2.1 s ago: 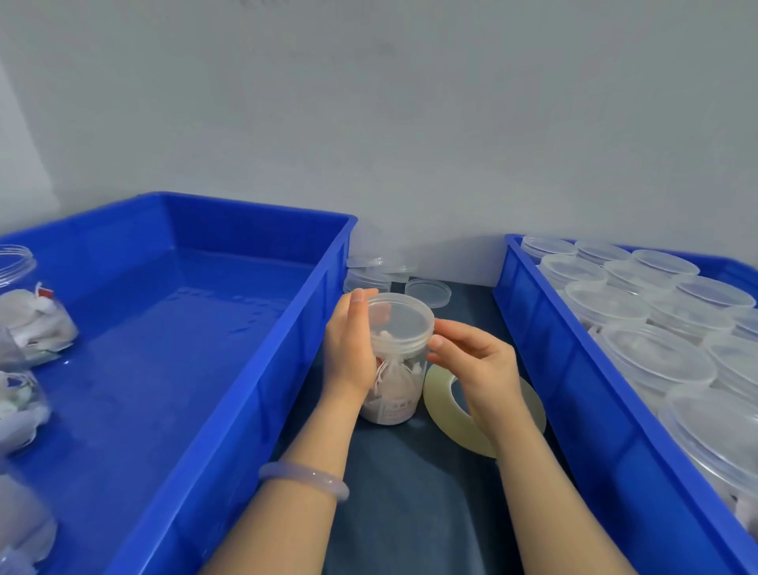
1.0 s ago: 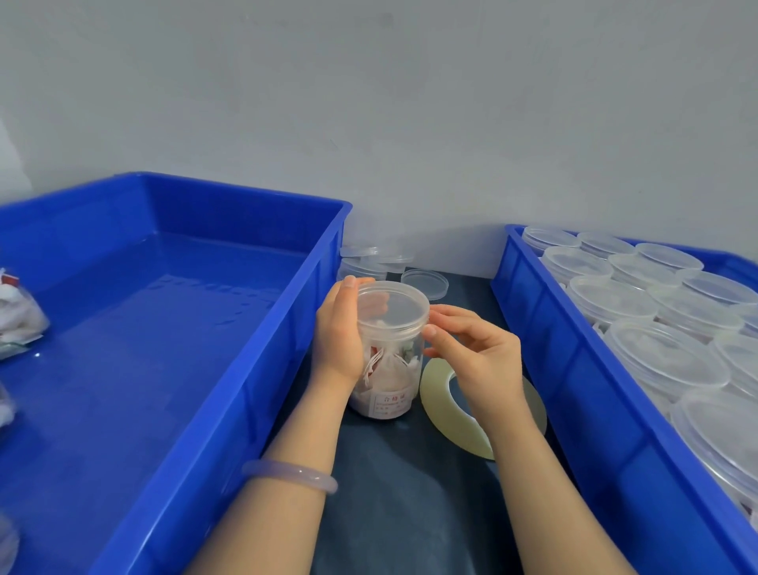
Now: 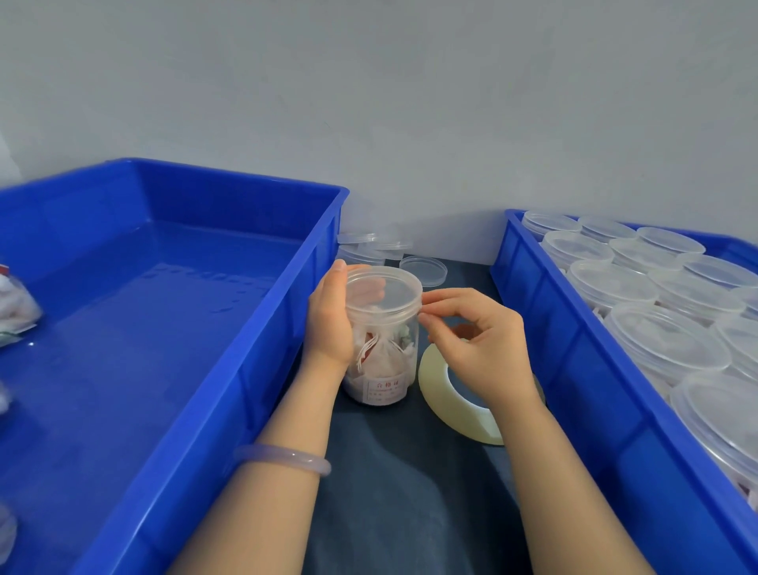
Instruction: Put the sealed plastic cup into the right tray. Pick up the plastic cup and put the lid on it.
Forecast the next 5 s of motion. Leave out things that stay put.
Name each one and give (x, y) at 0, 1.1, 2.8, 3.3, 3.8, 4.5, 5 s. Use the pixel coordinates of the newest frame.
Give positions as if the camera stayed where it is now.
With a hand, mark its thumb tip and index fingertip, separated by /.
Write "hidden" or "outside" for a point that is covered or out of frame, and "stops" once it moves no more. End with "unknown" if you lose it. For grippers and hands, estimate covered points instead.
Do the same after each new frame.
clear lidded cup of tea bags with label: (383, 337) (378, 335) (387, 349) (410, 361) outside outside hidden
left hand: (337, 261)/(377, 271) (333, 262)/(370, 272) (362, 266)/(400, 282) (391, 258)/(416, 258) outside outside (586, 175)/(611, 161)
right hand: (424, 315)/(415, 307) (415, 318)/(417, 316) (424, 264)/(400, 262) (434, 270)/(418, 268) unknown

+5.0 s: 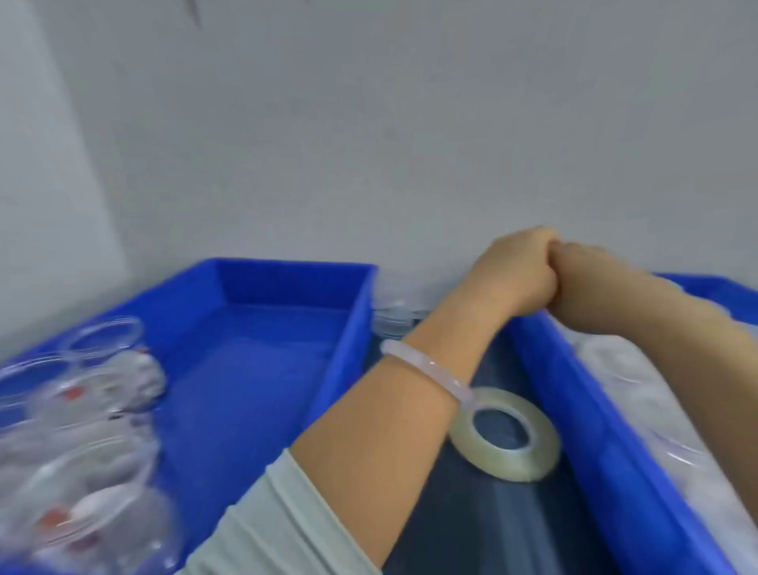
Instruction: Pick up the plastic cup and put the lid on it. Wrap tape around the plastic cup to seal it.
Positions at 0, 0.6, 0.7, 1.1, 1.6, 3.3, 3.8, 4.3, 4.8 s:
clear plastic cup of tea bags: (127, 424) (127, 424) (133, 396) (344, 247) (411, 376) hidden hidden (411, 401) (413, 370)
clear round plastic lid: (445, 326) (445, 326) (445, 326) (445, 326) (445, 326) (405, 358) (408, 355) (408, 361) (412, 343)
left hand: (537, 264)/(556, 251) (189, 364)/(176, 352) (196, 342)/(189, 333) (394, 211)/(412, 175) (379, 330)/(398, 336) unknown
right hand: (542, 287)/(542, 256) (213, 375)/(216, 370) (198, 383)/(205, 371) (347, 271)/(360, 268) (446, 344)/(434, 331) (378, 363)/(394, 347) (375, 369)/(415, 321) (376, 376)/(417, 322) (473, 469)/(472, 450)

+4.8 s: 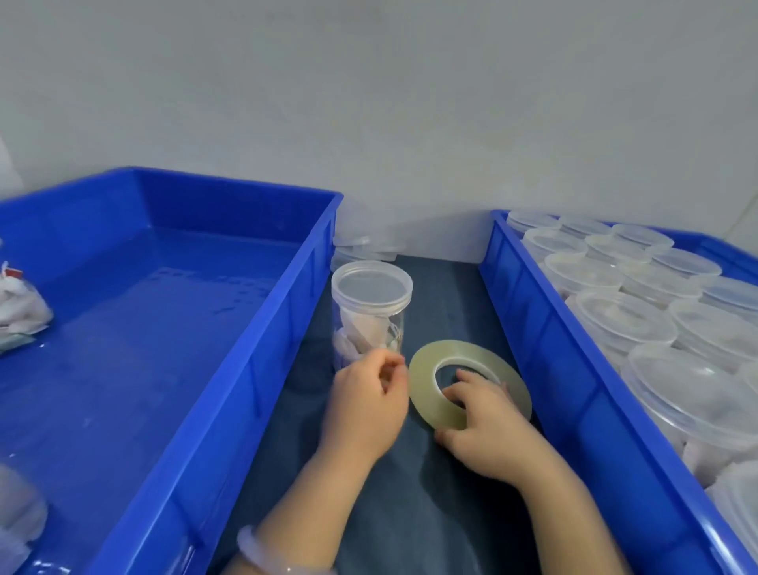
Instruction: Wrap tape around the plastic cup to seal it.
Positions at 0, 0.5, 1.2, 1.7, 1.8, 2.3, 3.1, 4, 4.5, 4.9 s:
clear plastic cup of tea bags: (370, 320) (370, 320) (370, 320) (370, 320) (370, 320) (370, 320) (374, 315) (375, 319) (382, 324) (394, 351)
clear round plastic lid: (372, 286) (372, 286) (372, 286) (372, 286) (372, 286) (372, 286) (376, 280) (379, 280) (386, 283) (399, 291)
roll of yellowish clear tape: (468, 384) (453, 353) (458, 354) (459, 354) (453, 360) (452, 302) (439, 297) (442, 307) (444, 313) (483, 349)
left hand: (399, 362)/(410, 359) (437, 370)/(432, 330) (437, 370)/(430, 365) (411, 350)/(415, 356) (408, 351)/(413, 356) (403, 315)/(398, 312) (416, 319)/(376, 276) (390, 300)/(372, 281) (417, 309)/(379, 279) (411, 312)/(397, 274)
right hand: (433, 427)/(434, 406) (428, 380)/(429, 362) (440, 380)/(431, 347) (427, 372)/(428, 350) (422, 378)/(412, 356) (415, 311)/(415, 315) (398, 304)/(405, 307) (413, 301)/(409, 297) (411, 305)/(421, 278) (419, 312)/(417, 268)

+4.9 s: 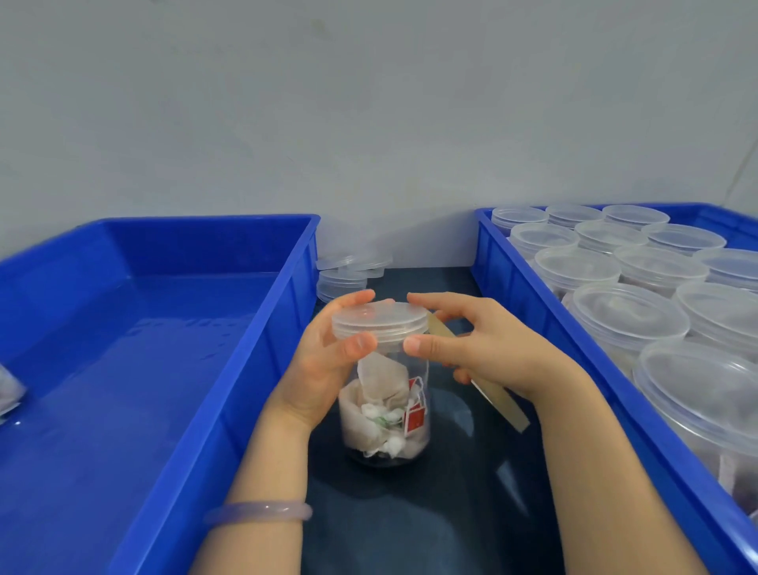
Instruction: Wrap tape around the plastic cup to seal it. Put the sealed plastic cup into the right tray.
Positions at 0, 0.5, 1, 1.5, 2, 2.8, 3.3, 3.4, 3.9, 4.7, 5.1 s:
clear plastic cup of tea bags: (383, 384) (375, 381) (377, 395) (372, 385) (371, 388) (374, 375) (370, 377) (371, 372) (391, 384) (367, 403) (369, 371)
clear round plastic lid: (380, 318) (370, 317) (375, 326) (373, 316) (375, 320) (371, 312) (373, 314) (375, 312) (375, 319) (350, 337) (348, 316)
roll of yellowish clear tape: (476, 373) (480, 366) (480, 377) (482, 381) (483, 371) (479, 347) (471, 375) (473, 374) (476, 357) (451, 377) (482, 410)
left hand: (388, 345)/(377, 298) (396, 313)/(363, 282) (390, 346)/(369, 293) (406, 328)/(359, 263) (408, 339)/(363, 263) (412, 328)/(355, 264) (414, 337)/(359, 273) (401, 339)/(349, 267) (403, 341)/(382, 301) (408, 366)/(411, 300) (409, 355)/(402, 313)
right hand: (399, 342)/(396, 290) (398, 336)/(402, 293) (398, 341)/(398, 304) (400, 349)/(406, 303) (400, 344)/(401, 310) (400, 326)/(412, 300) (382, 332)/(387, 323) (391, 345)/(388, 319) (397, 329)/(404, 300) (417, 384)/(414, 376) (414, 408)/(410, 374)

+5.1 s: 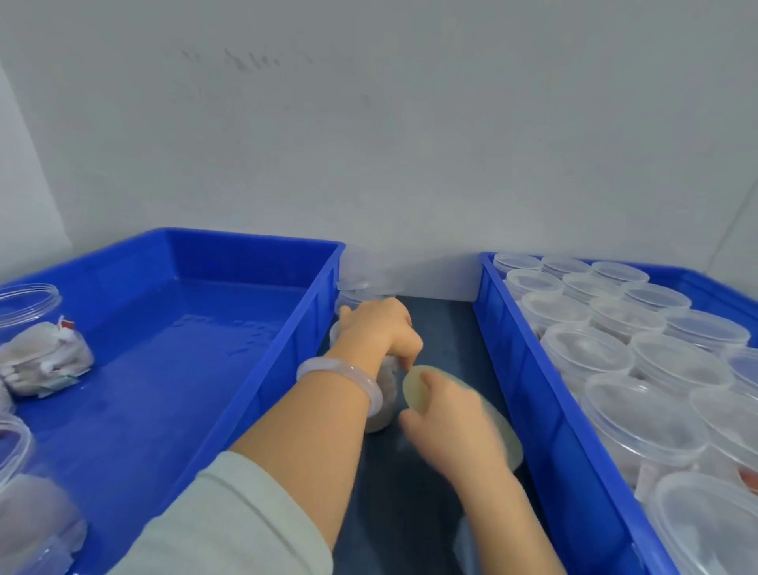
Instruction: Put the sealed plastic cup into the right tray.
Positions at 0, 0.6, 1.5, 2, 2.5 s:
clear plastic cup of tea bags: (373, 377) (371, 369) (371, 370) (468, 271) outside
clear round plastic lid: (361, 330) (369, 333) (368, 333) (475, 226) outside
left hand: (408, 367)/(405, 333) (343, 316)/(346, 307) (349, 323)/(356, 304) (457, 220)/(467, 195) outside
right hand: (406, 407)/(406, 381) (374, 365)/(386, 338) (388, 297)/(373, 320) (491, 215)/(493, 186) outside

